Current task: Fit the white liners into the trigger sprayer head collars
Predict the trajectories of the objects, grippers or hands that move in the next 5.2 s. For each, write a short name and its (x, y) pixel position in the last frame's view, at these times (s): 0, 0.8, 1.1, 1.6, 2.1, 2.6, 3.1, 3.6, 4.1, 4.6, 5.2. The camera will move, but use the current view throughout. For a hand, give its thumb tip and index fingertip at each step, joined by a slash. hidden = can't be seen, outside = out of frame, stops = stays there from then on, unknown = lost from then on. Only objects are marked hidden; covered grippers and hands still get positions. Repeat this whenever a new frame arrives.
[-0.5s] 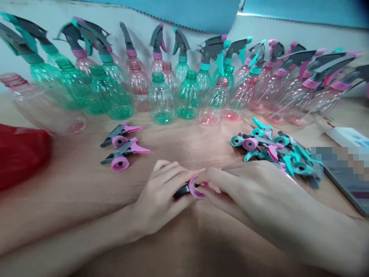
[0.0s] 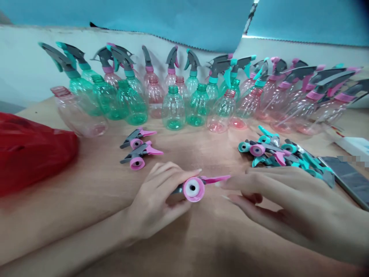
pink and gray trigger sprayer head: (192, 189) (127, 149) (129, 150) (119, 138) (122, 141) stops
pink and gray trigger sprayer head: (262, 151) (262, 151) (262, 151) (262, 151) (267, 146) (287, 156) (212, 175) (206, 182) (205, 182) (202, 180) (205, 182)
left hand: (195, 192)/(203, 174) (134, 153)/(138, 134) (141, 161)/(144, 136) (148, 159)/(153, 145) (211, 165)/(221, 157) (253, 175)/(256, 154) (220, 192)/(219, 169) (212, 194)/(205, 179) (207, 192)/(209, 178) (202, 186)/(207, 173) (204, 188)/(211, 177)
right hand: (238, 201)/(227, 198) (223, 176)/(213, 173) (233, 171)/(224, 164) (256, 159)/(256, 140) (262, 150)/(258, 143) (289, 162)/(282, 152) (219, 191)/(217, 171) (214, 182)/(201, 179) (212, 195)/(203, 166) (207, 189)/(205, 159) (218, 190)/(201, 170)

